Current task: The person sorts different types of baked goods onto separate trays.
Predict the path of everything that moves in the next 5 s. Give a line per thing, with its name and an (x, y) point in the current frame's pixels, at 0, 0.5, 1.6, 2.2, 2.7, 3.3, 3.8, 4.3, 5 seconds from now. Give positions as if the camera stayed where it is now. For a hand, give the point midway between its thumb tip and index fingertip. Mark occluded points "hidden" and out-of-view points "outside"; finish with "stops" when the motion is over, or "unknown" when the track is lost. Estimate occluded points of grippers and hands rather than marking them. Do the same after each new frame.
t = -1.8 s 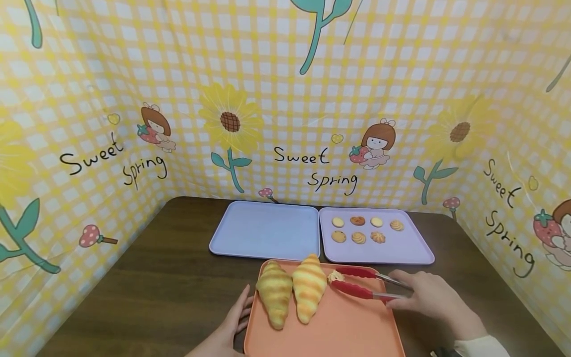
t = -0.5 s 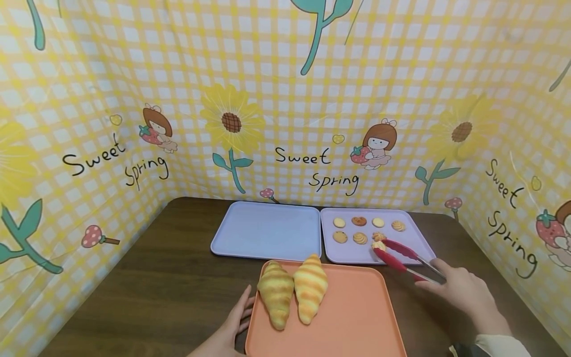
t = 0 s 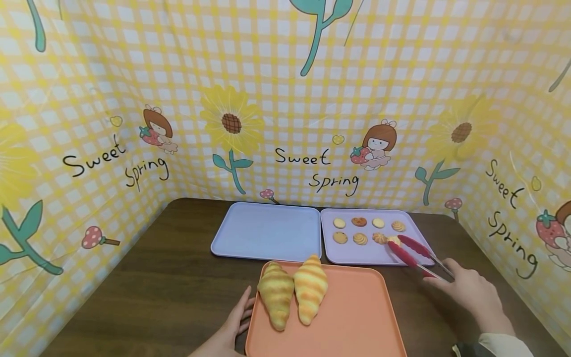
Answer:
red-tipped metal tongs: (423, 259) (430, 260) (430, 261) (408, 266) (380, 283) (356, 301) (343, 306) stops
small pale yellow cookie: (393, 241) (401, 240) (405, 244) stops
right hand: (422, 270) (427, 268) (428, 268) (408, 275) (380, 292) (356, 308) (344, 318) stops

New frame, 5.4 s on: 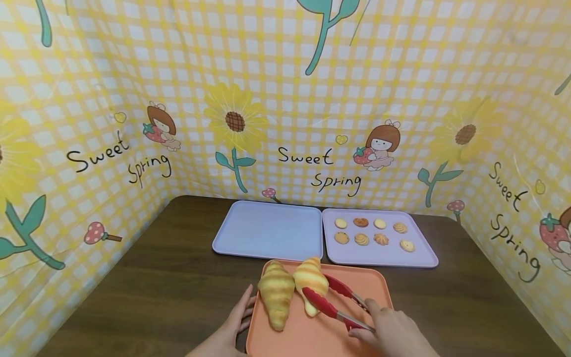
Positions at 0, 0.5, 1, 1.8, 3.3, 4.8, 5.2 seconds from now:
red-tipped metal tongs: (344, 304) (346, 291) (341, 275) (335, 252) (330, 236) (329, 242) (326, 256)
light orange-striped croissant: (310, 284) (311, 270) (309, 257) (308, 236) (308, 223) stops
right hand: (346, 320) (349, 307) (342, 286) (336, 262) (328, 245) (329, 249) (327, 263)

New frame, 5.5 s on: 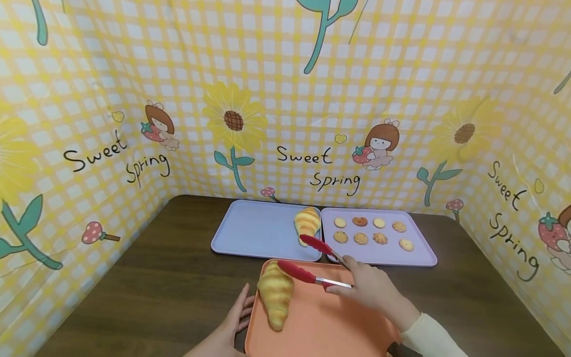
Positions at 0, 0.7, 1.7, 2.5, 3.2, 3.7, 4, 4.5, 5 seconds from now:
red-tipped metal tongs: (324, 266) (316, 287) (310, 300) (310, 299) (309, 299) (309, 291) (310, 278) (308, 263) (305, 251)
darker golden-brown croissant: (276, 294) (276, 294) (276, 294) (275, 292) (275, 290) (275, 281) (276, 267) (276, 251) (277, 239)
right hand: (324, 274) (315, 290) (311, 306) (309, 307) (309, 309) (308, 299) (306, 283) (307, 272) (305, 261)

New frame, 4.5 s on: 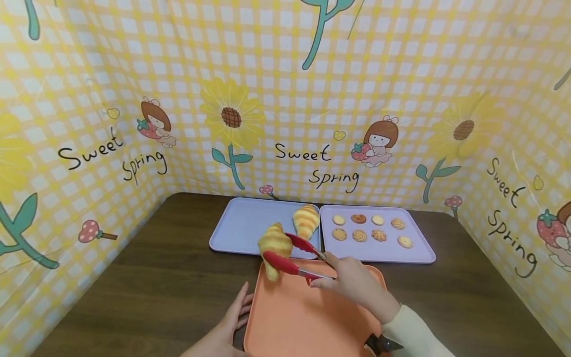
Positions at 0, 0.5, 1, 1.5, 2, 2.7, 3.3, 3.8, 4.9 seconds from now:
red-tipped metal tongs: (307, 261) (304, 249) (304, 241) (301, 237) (297, 236) (295, 238) (296, 233) (307, 237) (357, 260)
darker golden-brown croissant: (275, 249) (276, 237) (277, 229) (275, 225) (273, 226) (271, 229) stops
right hand: (306, 270) (303, 259) (302, 248) (298, 243) (293, 241) (293, 240) (295, 238) (306, 242) (354, 267)

